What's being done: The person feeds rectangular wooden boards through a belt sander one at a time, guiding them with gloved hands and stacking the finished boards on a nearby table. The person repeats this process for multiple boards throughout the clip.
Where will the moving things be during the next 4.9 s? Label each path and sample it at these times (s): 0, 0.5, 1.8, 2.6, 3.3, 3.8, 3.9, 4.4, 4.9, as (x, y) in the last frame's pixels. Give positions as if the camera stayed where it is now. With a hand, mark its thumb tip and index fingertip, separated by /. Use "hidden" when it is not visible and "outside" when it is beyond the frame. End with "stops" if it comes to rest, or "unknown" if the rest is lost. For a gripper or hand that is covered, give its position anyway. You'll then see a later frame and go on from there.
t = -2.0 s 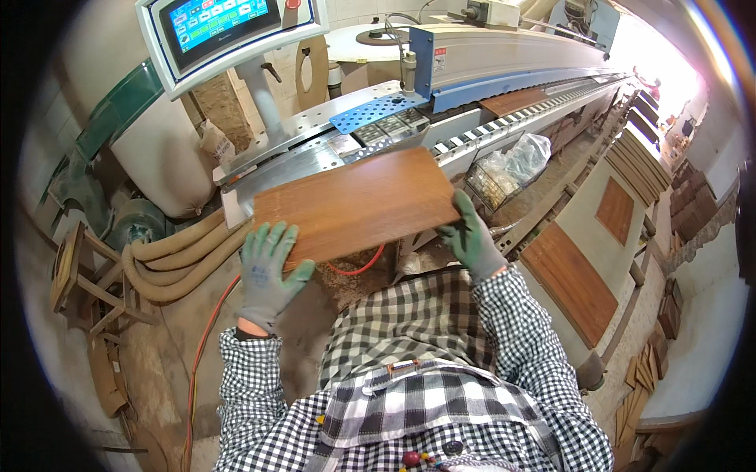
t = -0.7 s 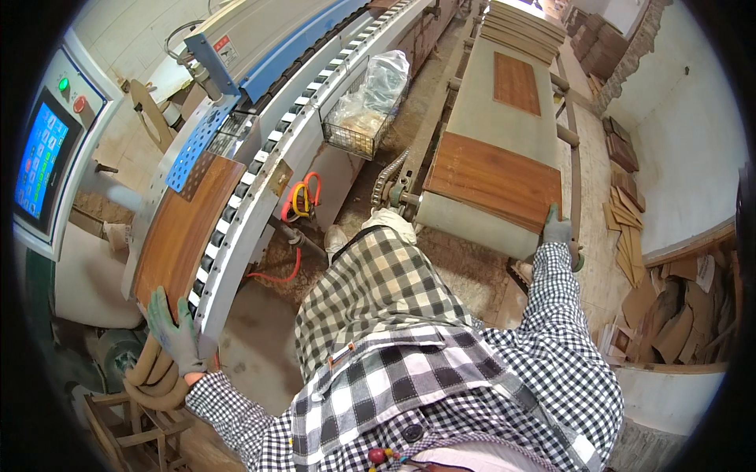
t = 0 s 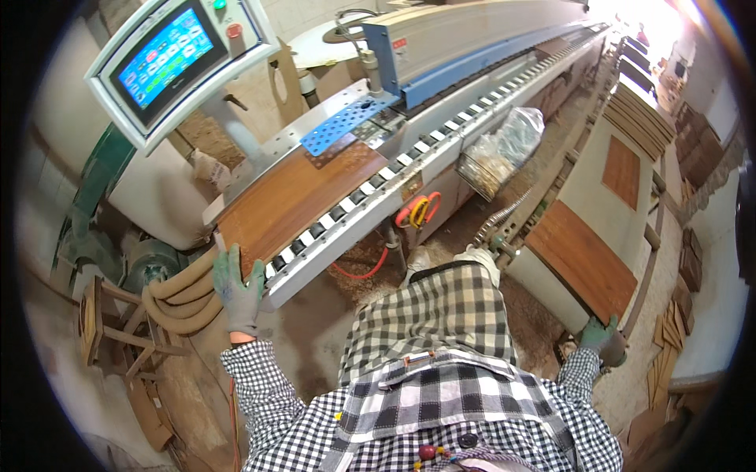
brown wooden board: (298, 198) (302, 189) (515, 62) stops
brown wooden board: (581, 260) (582, 259) (462, 201) (295, 196) stops
brown wooden board: hidden hidden (559, 285) (559, 285) (579, 257) (570, 264) stops
left hand: (257, 267)/(235, 246) (271, 255)/(247, 236) (350, 267)/(317, 222) (277, 251)/(255, 231) unknown
right hand: (612, 313)/(610, 310) (607, 314)/(610, 310) (553, 244)/(550, 229) (578, 253)/(584, 243) (624, 293)/(618, 313) (610, 315)/(606, 314) stops

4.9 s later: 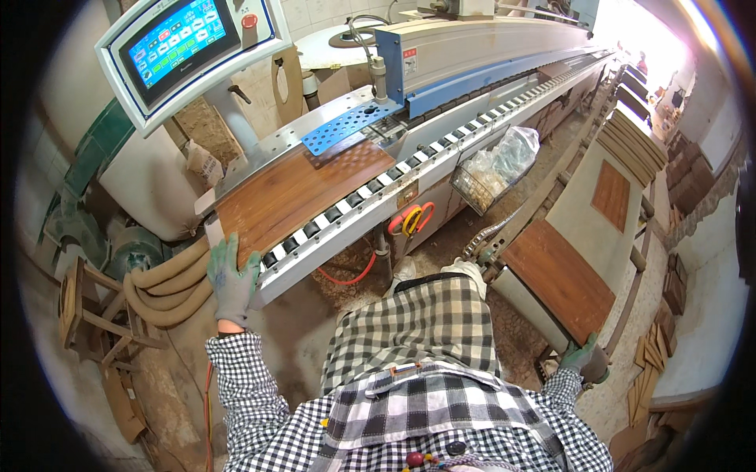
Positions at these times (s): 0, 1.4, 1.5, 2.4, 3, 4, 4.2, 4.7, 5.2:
brown wooden board: (300, 192) (563, 78) (563, 78) (563, 78) (563, 78) (563, 78) (563, 78) (563, 78) hidden
brown wooden board: (559, 278) (491, 222) (451, 208) (307, 191) (308, 187) (297, 185) (299, 190) (309, 188) (347, 165)
brown wooden board: hidden (581, 301) (581, 301) (563, 267) (552, 280) stops
left hand: (255, 258)/(232, 234) (323, 265)/(294, 222) (327, 279)/(298, 232) (268, 248)/(245, 227) (258, 243)/(242, 223) (244, 251)/(229, 231) (247, 253)/(233, 233) (260, 251)/(242, 228) (310, 215)/(285, 196)
right hand: (593, 333)/(591, 332) (558, 284)/(568, 265) (528, 267)/(537, 243) (594, 300)/(607, 298) (574, 343)/(579, 344) (581, 327)/(577, 327) (583, 331)/(578, 327) stops

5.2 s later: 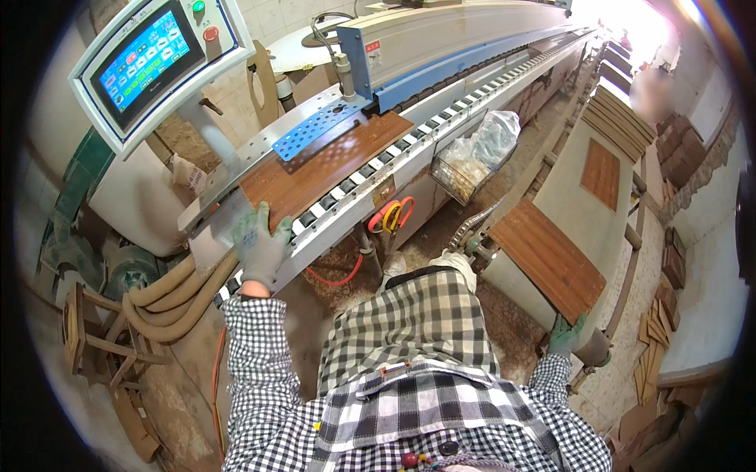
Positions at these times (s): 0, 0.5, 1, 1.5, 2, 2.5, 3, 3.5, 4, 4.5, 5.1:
brown wooden board: (325, 165) (467, 76) (467, 76) (467, 76) (467, 76) (467, 76) (467, 76) (467, 76) (467, 76) hidden hidden
brown wooden board: (547, 260) (541, 249) (383, 226) (295, 220) (338, 178) (322, 169) (344, 152) (362, 152) (340, 168) (302, 184) (374, 145)
brown wooden board: (600, 173) (600, 173) (600, 173) (600, 173) (600, 173) (601, 175) (600, 179) (596, 252) (590, 257) stops
left hand: (287, 221)/(262, 204) (309, 210)/(286, 180) (311, 299)/(284, 255) (247, 279)/(226, 257) (220, 259)/(206, 242) (180, 264)/(175, 260) (209, 237)/(192, 241) (213, 236)/(200, 231) (221, 261)/(207, 246) (238, 265)/(222, 245) (285, 214)/(270, 195)
right hand: (584, 314)/(581, 312) (585, 315)/(582, 309) (487, 241)/(477, 218) (446, 203)/(421, 205) (584, 242)/(580, 240) (579, 192)/(600, 185) (577, 187)/(595, 188) (602, 274)/(616, 277) (610, 300)/(612, 306) (603, 295)/(599, 308) (603, 296)/(600, 308)

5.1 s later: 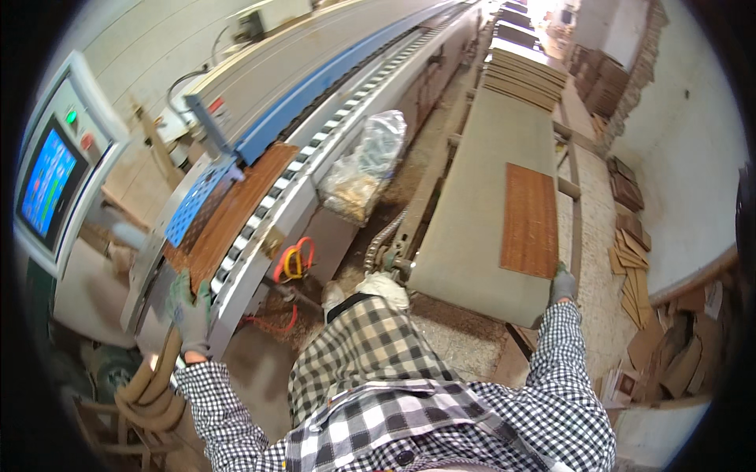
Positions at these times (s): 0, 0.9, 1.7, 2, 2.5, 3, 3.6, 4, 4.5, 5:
brown wooden board: (230, 215) (365, 82) (365, 82) (365, 82) (365, 82) hidden hidden hidden hidden hidden
brown wooden board: (529, 221) (511, 216) (524, 188) (526, 173) (535, 167) (548, 178) (521, 174) (394, 264) (286, 315) (221, 315)
left hand: (204, 286)/(186, 270) (203, 274)/(189, 262) (205, 277)/(193, 265) (205, 280)/(192, 268) (200, 279)/(188, 267) (196, 278)/(185, 266) (187, 279)/(172, 264) (362, 286)/(371, 269) (226, 322)/(245, 315) (220, 316)/(200, 297)
right hand: (558, 261)/(559, 273) (546, 276)/(550, 268) (493, 264)/(503, 269) (495, 246)/(506, 255) (499, 238)/(506, 245) (503, 244)/(509, 255) (483, 225)/(481, 233) (378, 311)/(378, 288) (463, 258)/(418, 263) (328, 284)/(321, 280)

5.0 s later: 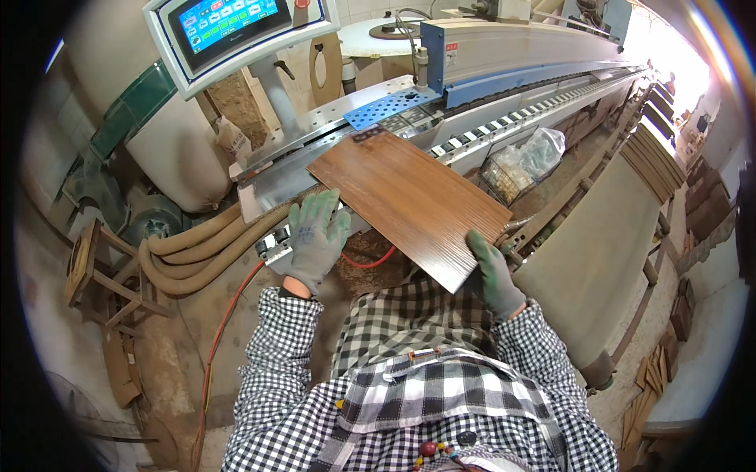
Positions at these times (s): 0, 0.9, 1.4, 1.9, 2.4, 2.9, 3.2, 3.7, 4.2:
brown wooden board: (408, 203) (426, 175) (487, 157) (611, 102) stops
left hand: (346, 218)/(335, 190) (357, 182)/(348, 163) (416, 152)/(404, 135) (358, 202)/(354, 170) (358, 210)/(351, 176) (366, 212)/(357, 176) stops
right hand: (476, 240)/(463, 235) (450, 240)/(437, 239) (509, 197)/(495, 200) (488, 309)/(483, 317) (454, 284)/(455, 289) (456, 282)/(456, 285) (457, 279)/(457, 283) (452, 280)/(451, 284) (465, 272)/(465, 276)

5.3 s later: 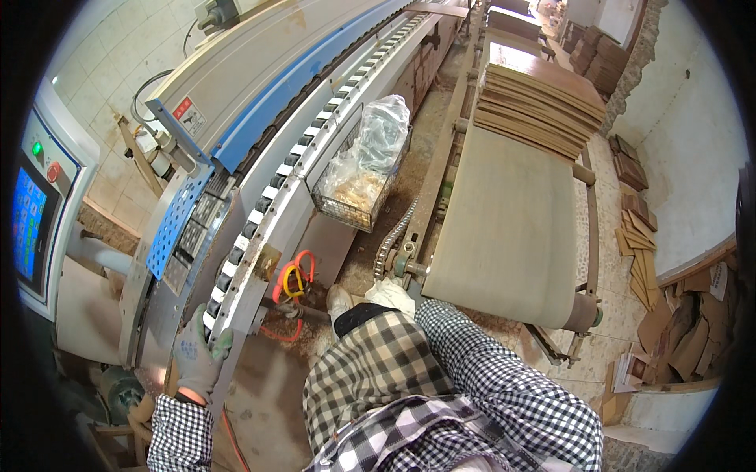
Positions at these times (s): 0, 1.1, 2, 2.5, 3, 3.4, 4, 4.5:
large brown wooden board: (546, 73) (546, 73) (546, 73) (546, 73) (546, 73) (546, 73) (546, 207) (473, 208)
left hand: (226, 334)/(203, 306) (226, 331)/(200, 303) (222, 330)/(200, 303) (220, 330)/(199, 303) (227, 326)/(202, 299) (231, 319)/(206, 292) (236, 316)/(210, 289) (223, 371)/(182, 349)
right hand: (379, 280)/(380, 287) (368, 296)/(371, 300) (368, 299)/(369, 302) (369, 299)/(369, 303) (412, 306)/(404, 299) (545, 229)/(570, 207) (556, 282)/(544, 263) (530, 265)/(517, 246)

